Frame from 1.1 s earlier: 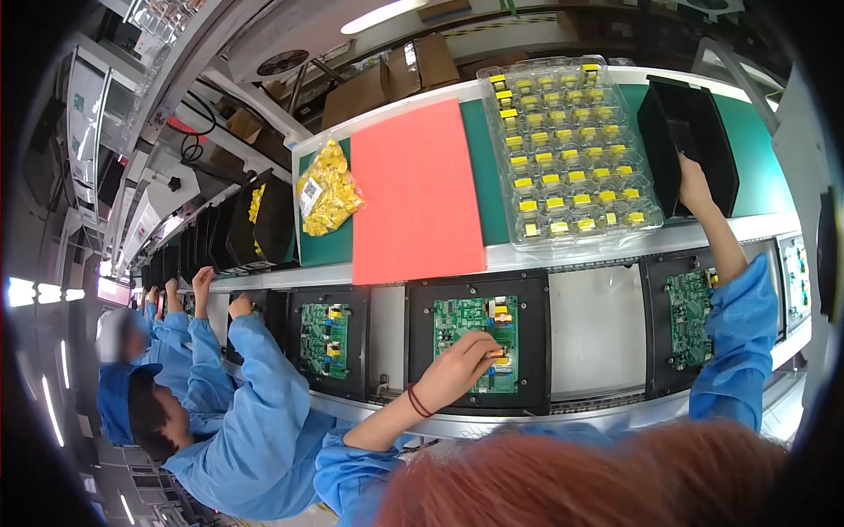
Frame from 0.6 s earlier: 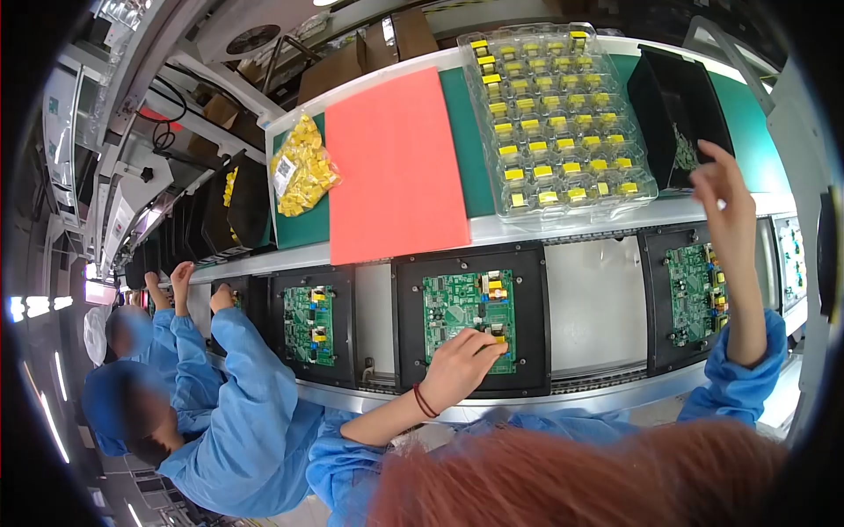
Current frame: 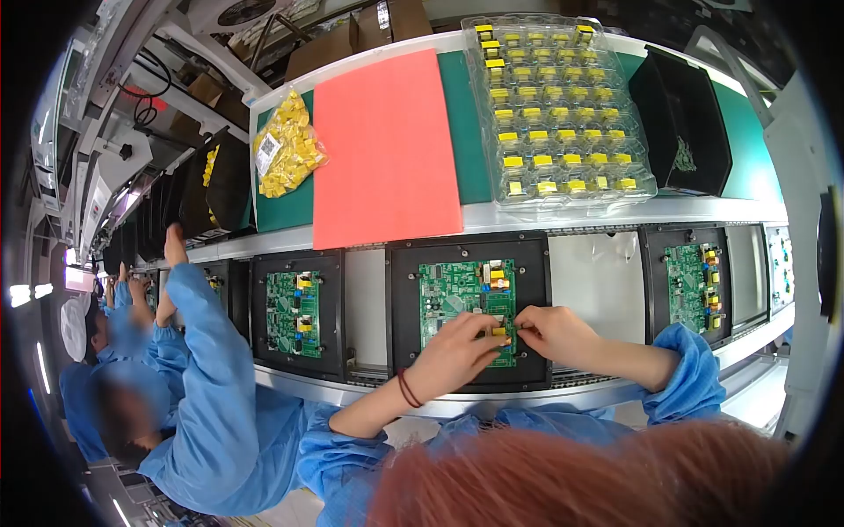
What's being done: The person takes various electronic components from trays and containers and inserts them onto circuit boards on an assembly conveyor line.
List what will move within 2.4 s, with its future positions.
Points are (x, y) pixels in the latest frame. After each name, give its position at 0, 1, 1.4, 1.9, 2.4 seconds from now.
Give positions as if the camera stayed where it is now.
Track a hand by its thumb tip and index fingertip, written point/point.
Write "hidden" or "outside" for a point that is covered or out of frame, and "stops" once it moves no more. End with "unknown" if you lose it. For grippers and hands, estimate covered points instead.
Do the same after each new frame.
yellow-topped transformer: (498, 333) (519, 330) stops
yellow-topped transformer: (496, 67) (496, 67) (496, 67) (494, 67) (492, 49)
left hand: (494, 347)/(500, 333) (405, 287)/(405, 264) (396, 271)/(394, 252) (494, 75)/(501, 66) (487, 69)/(492, 66)
right hand: (523, 336)/(522, 325) (534, 296)/(542, 288) (678, 74)/(679, 73) (668, 148)/(668, 145) (684, 130)/(684, 129)

